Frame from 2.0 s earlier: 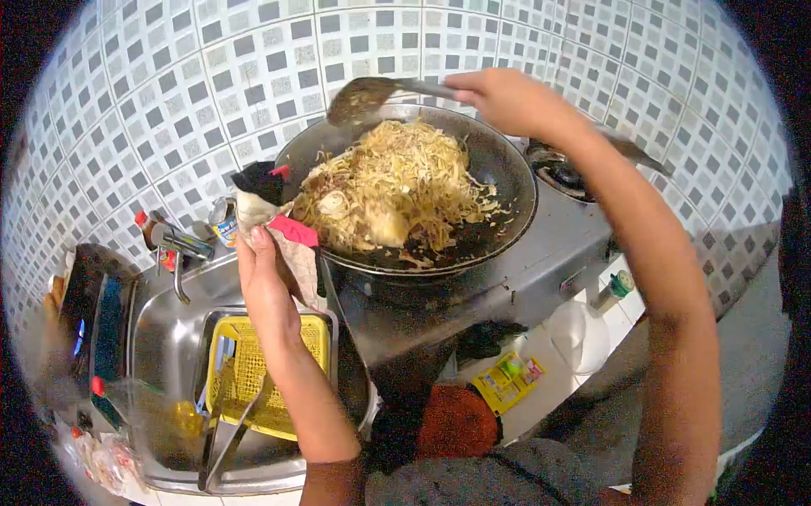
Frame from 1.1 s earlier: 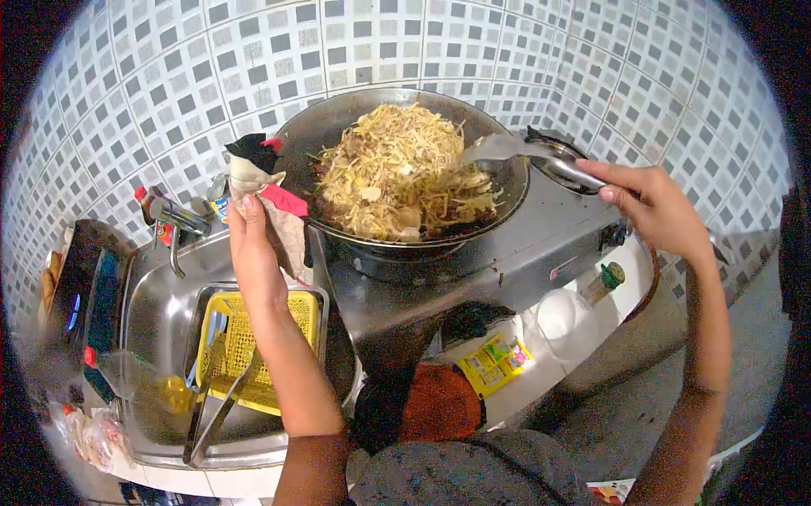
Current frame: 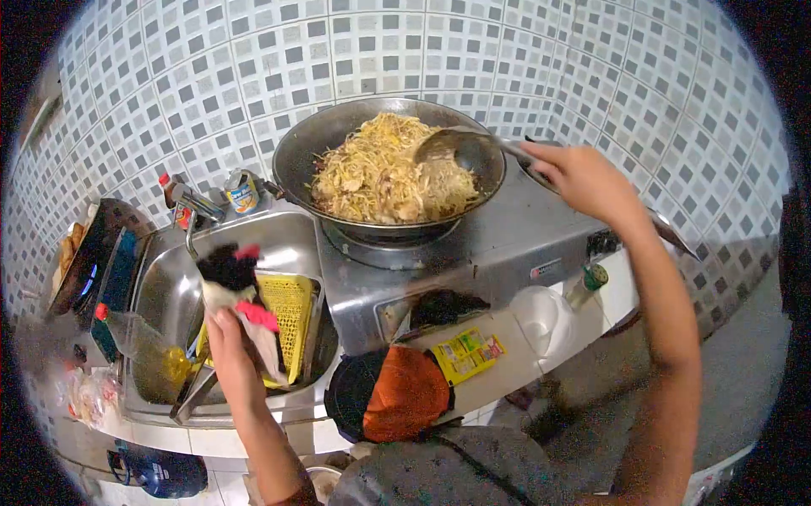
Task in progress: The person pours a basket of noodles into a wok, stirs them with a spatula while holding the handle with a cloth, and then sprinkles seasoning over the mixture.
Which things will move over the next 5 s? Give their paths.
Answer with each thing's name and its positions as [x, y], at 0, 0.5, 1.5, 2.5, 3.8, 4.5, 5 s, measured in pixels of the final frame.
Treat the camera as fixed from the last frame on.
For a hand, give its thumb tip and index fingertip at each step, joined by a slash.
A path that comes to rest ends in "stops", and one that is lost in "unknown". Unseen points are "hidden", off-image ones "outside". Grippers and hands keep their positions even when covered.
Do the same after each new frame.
long metal spatula: [532, 158] [531, 147] [490, 154] [506, 150] [496, 180] [291, 332] [275, 370]
beige, black and pink cloth: [243, 306] [284, 182] [313, 367] [241, 188] [272, 161] [82, 337] [105, 335]
left hand: [218, 307]/[221, 289] [264, 166]/[266, 157] [309, 381]/[292, 356] [218, 191]/[229, 176] [252, 159]/[262, 150] [78, 354]/[74, 324] [85, 356]/[79, 336]
right hand: [541, 165]/[527, 146] [529, 151]/[512, 137] [591, 213]/[579, 186] [536, 233]/[530, 255] [528, 263]/[524, 280] [337, 378]/[337, 402] [301, 409]/[300, 392]

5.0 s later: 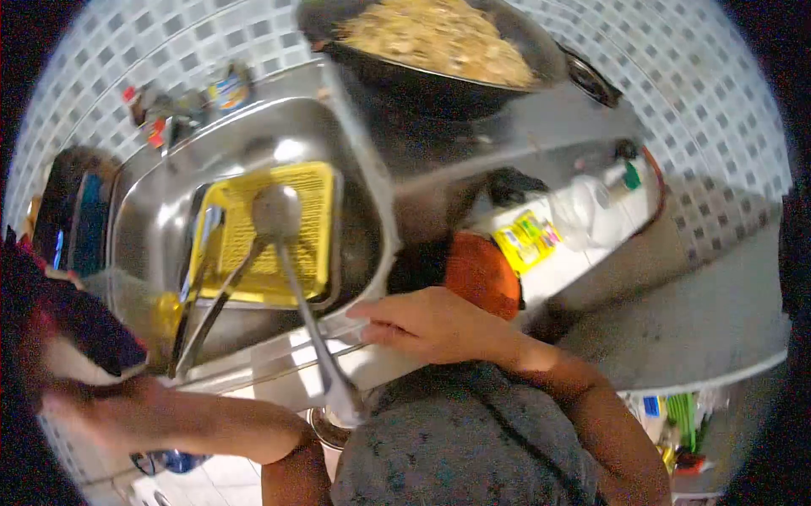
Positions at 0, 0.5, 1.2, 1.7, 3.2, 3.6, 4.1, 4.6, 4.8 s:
beige, black and pink cloth: [70, 323] [466, 300] [474, 323] stops
yellow Magic Sarap seasoning packet: [526, 239] [520, 240] [550, 239] [562, 170] [521, 226] [525, 246] [542, 260] [543, 276] [540, 235]
left hand: [54, 377]/[39, 345] [458, 345]/[467, 308] [573, 222]/[567, 189] [581, 190]/[570, 168] [539, 260]/[507, 219] [532, 242]/[525, 237] [549, 247]/[538, 235] [549, 251]/[550, 241] [556, 247]/[563, 235]
right hand: [375, 334]/[362, 311] [542, 269]/[536, 244] [580, 220]/[563, 194] [609, 148]/[595, 153] [540, 224]/[541, 218] [556, 215]/[545, 202] [573, 224]/[562, 217] [568, 239]/[562, 230] [564, 211]/[560, 209]

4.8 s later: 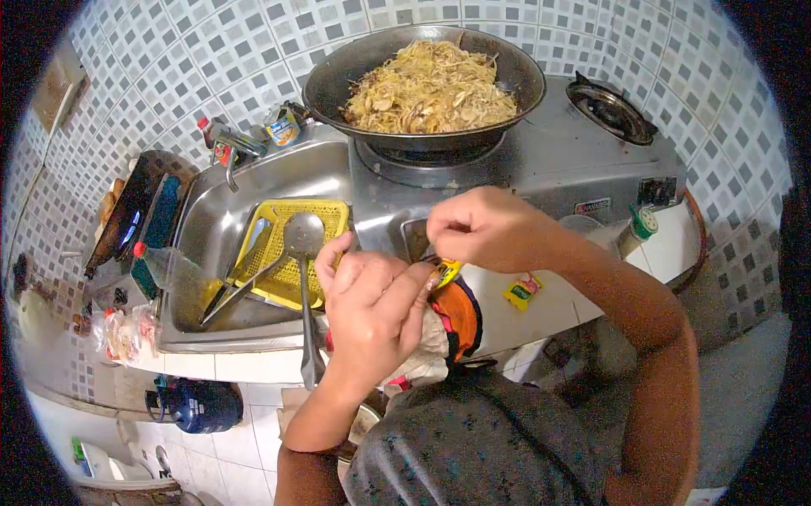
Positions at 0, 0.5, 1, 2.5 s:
yellow Magic Sarap seasoning packet: [445, 273] [448, 294] [457, 233] [418, 33]
left hand: [419, 281]/[423, 270] [408, 286]/[408, 278] [426, 239]/[423, 232] [412, 222]/[396, 220]
right hand: [442, 249]/[448, 247] [528, 186]/[529, 194] [486, 283]/[482, 246] [416, 24]/[416, 13]

